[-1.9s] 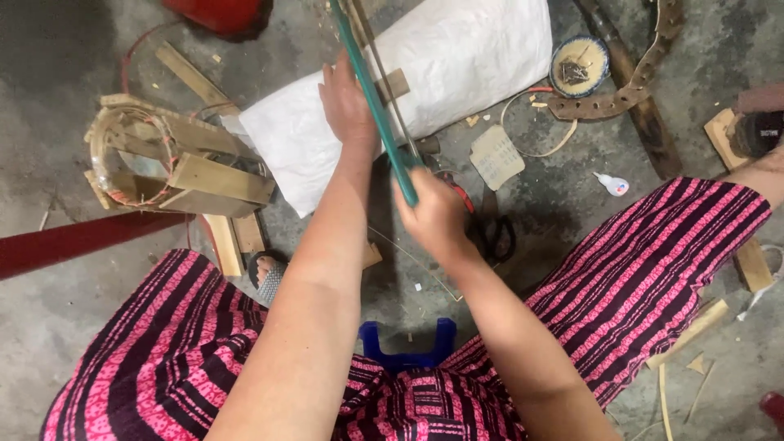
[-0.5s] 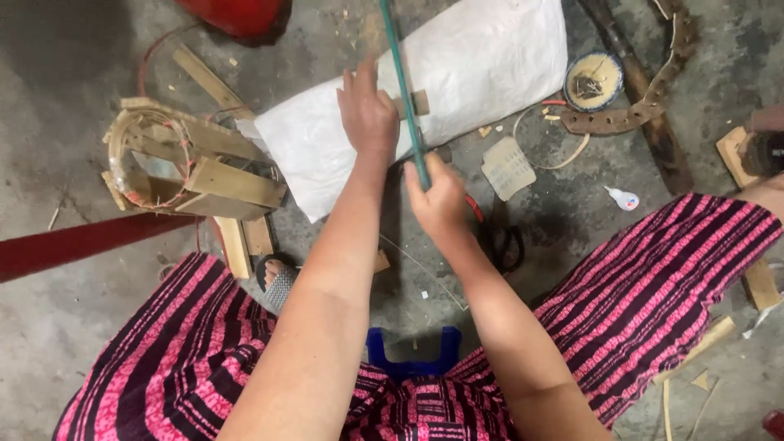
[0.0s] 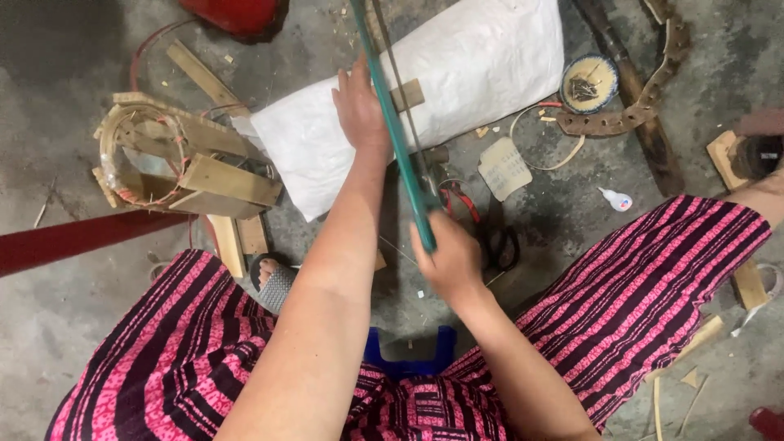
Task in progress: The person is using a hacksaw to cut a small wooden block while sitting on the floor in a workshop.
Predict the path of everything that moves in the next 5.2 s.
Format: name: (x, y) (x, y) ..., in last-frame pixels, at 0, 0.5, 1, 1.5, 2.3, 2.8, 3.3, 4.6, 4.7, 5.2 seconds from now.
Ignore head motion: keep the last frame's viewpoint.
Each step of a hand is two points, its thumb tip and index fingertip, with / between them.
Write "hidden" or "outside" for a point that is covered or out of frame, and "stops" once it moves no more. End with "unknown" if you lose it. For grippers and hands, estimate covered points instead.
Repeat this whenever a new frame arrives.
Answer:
teal hacksaw: (394, 127) (392, 92) (388, 97) (388, 82) (396, 121) (380, 67) (385, 78) (388, 101) (406, 102) (485, 147)
small flat wooden block: (402, 97) (402, 95) (401, 100) (402, 96) (397, 88) (403, 94) (401, 96) (399, 87) (403, 89) (422, 127)
left hand: (380, 73)/(366, 54) (369, 94)/(363, 55) (371, 91)/(363, 56) (368, 95)/(362, 55) (373, 74)/(358, 50) (369, 93)/(364, 51) (372, 86)/(360, 52) (371, 76)/(357, 51) (372, 77)/(358, 47) (421, 130)/(410, 102)
right hand: (415, 227)/(426, 235) (413, 197)/(423, 203) (411, 195)/(420, 198) (409, 183)/(416, 183) (423, 221)/(434, 231) (405, 169)/(412, 169) (406, 177)/(415, 179) (412, 193)/(424, 204) (426, 194)/(431, 198) (479, 237)/(472, 251)

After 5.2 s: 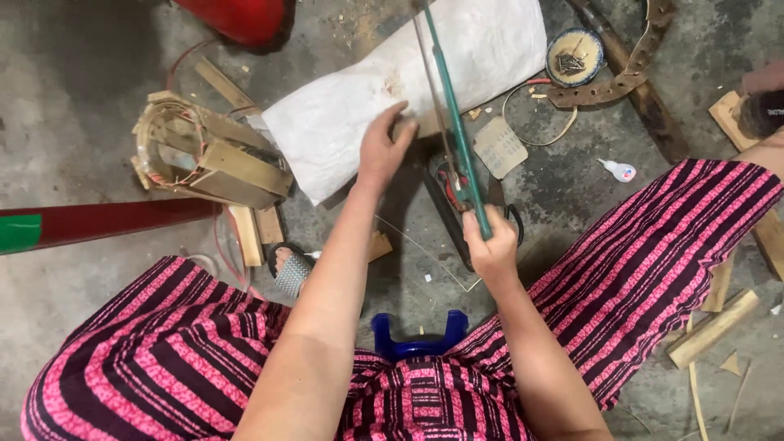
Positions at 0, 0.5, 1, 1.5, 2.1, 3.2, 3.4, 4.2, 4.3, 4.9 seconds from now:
teal hacksaw: (456, 118) (467, 138) (438, 123) (426, 106) (478, 160) (441, 120) (434, 108) (451, 106) (448, 101) (468, 65)
small flat wooden block: (416, 125) (400, 126) (460, 156) (487, 205) (516, 221) (441, 161) (365, 127) (382, 81) (387, 79) (390, 68)
left hand: (415, 126)/(405, 104) (388, 141)/(388, 125) (427, 171)/(433, 169) (451, 211)/(456, 223) (484, 230)/(505, 193) (412, 170)/(416, 160) (350, 146)/(351, 134) (375, 103)/(364, 70) (373, 104)/(369, 69) (378, 90)/(376, 64)
right hand: (468, 213)/(464, 228) (476, 230)/(472, 243) (454, 225)/(461, 220) (466, 218)/(477, 202) (536, 231)/(533, 200) (491, 210)/(504, 190) (477, 214)/(486, 195) (501, 215)/(503, 199) (498, 219)/(501, 201) (494, 172)/(497, 173)

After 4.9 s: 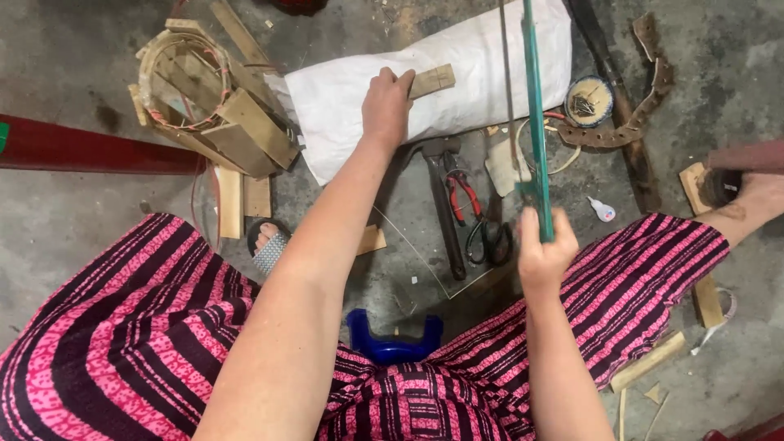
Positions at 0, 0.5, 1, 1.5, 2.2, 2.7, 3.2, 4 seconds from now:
teal hacksaw: (535, 108) (461, 65) (447, 66) (429, 74) (414, 61) (425, 59) (409, 41) (417, 70)
small flat wooden block: (426, 82) (425, 85) (424, 87) (424, 91) (417, 97) (419, 102) (414, 103) (413, 92)
left hand: (407, 100)/(412, 74) (401, 96)/(406, 83) (400, 96)/(409, 80) (404, 71)/(397, 61) (396, 86)/(391, 67) (399, 89)/(392, 61) (401, 81)/(387, 62) (401, 80)/(389, 61)
right hand: (526, 214)/(527, 215) (472, 149)/(473, 159) (464, 151)/(466, 160) (438, 169)/(446, 171) (423, 163)/(435, 173) (435, 165)/(445, 173) (423, 145)/(432, 150) (436, 175)/(447, 182)

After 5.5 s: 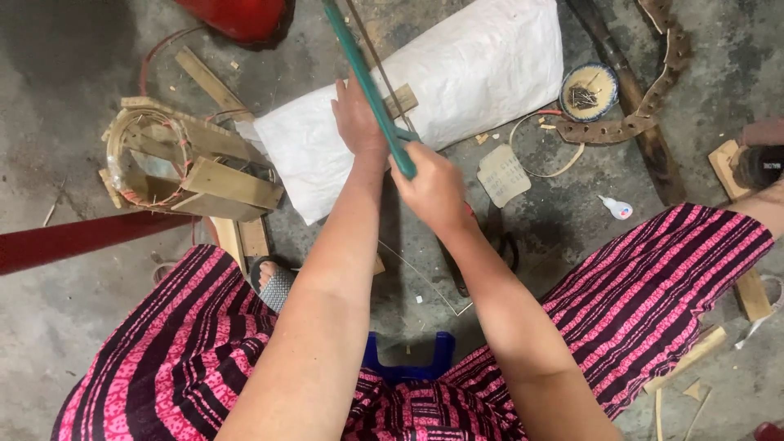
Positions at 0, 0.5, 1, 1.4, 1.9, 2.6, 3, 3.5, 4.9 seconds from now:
teal hacksaw: (355, 61) (364, 73) (389, 130) (373, 97) (360, 62) (367, 73) (387, 111) (402, 147) (394, 117)
right hand: (398, 165)/(405, 161) (406, 172)/(410, 166) (426, 222)/(433, 220) (411, 193)/(418, 197) (395, 161)/(401, 150) (403, 169)/(409, 167) (422, 203)/(427, 204) (435, 233)/(438, 230) (425, 208)/(428, 208)

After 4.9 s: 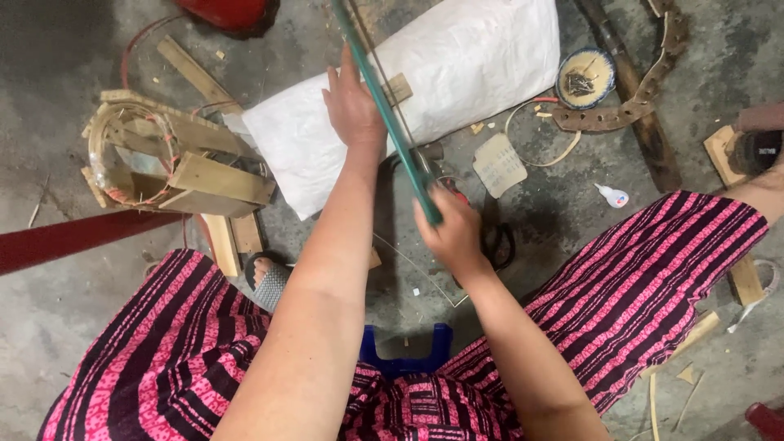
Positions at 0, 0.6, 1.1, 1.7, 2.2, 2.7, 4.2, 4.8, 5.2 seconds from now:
teal hacksaw: (385, 108) (390, 116) (398, 138) (395, 138) (392, 117) (383, 87) (382, 84) (380, 74) (418, 105)
right hand: (419, 201)/(421, 202) (423, 209)/(427, 204) (432, 227)/(439, 232) (429, 224)/(433, 223) (422, 212)/(428, 216) (411, 188)/(418, 185) (411, 183)/(420, 189) (408, 174)/(412, 162) (416, 207)/(418, 205)

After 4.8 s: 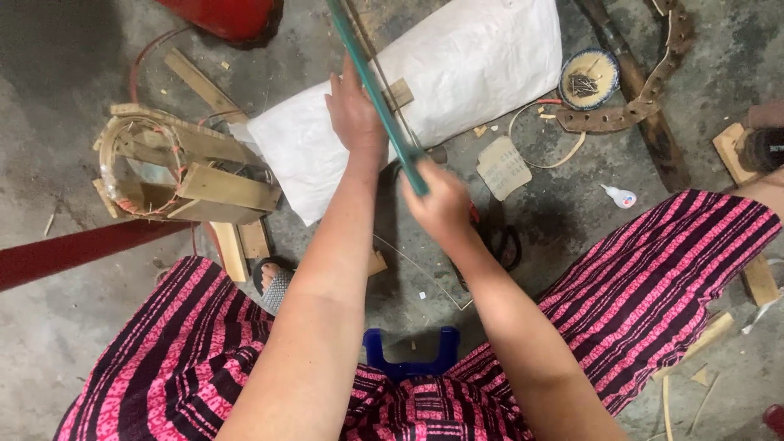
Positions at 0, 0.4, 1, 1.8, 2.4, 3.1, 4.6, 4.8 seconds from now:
teal hacksaw: (368, 81) (404, 109) (490, 159) (474, 136) (498, 207) (498, 207) (477, 126) (476, 117)
small flat wooden block: (392, 97) (389, 93) (396, 100) (499, 183) (510, 367) (522, 403) (401, 189) (382, 139)
left hand: (368, 81)/(349, 53) (362, 93)/(346, 52) (378, 83)/(364, 56) (498, 190)/(500, 180) (504, 382)/(507, 354) (497, 405)/(499, 386) (381, 213)/(381, 183) (364, 157)/(367, 135)
right hand: (407, 178)/(410, 166) (415, 211)/(417, 208) (483, 252)/(482, 252) (467, 228)/(482, 220) (487, 257)/(496, 240) (548, 413)/(551, 399) (486, 237)/(503, 213) (492, 239)/(501, 210)

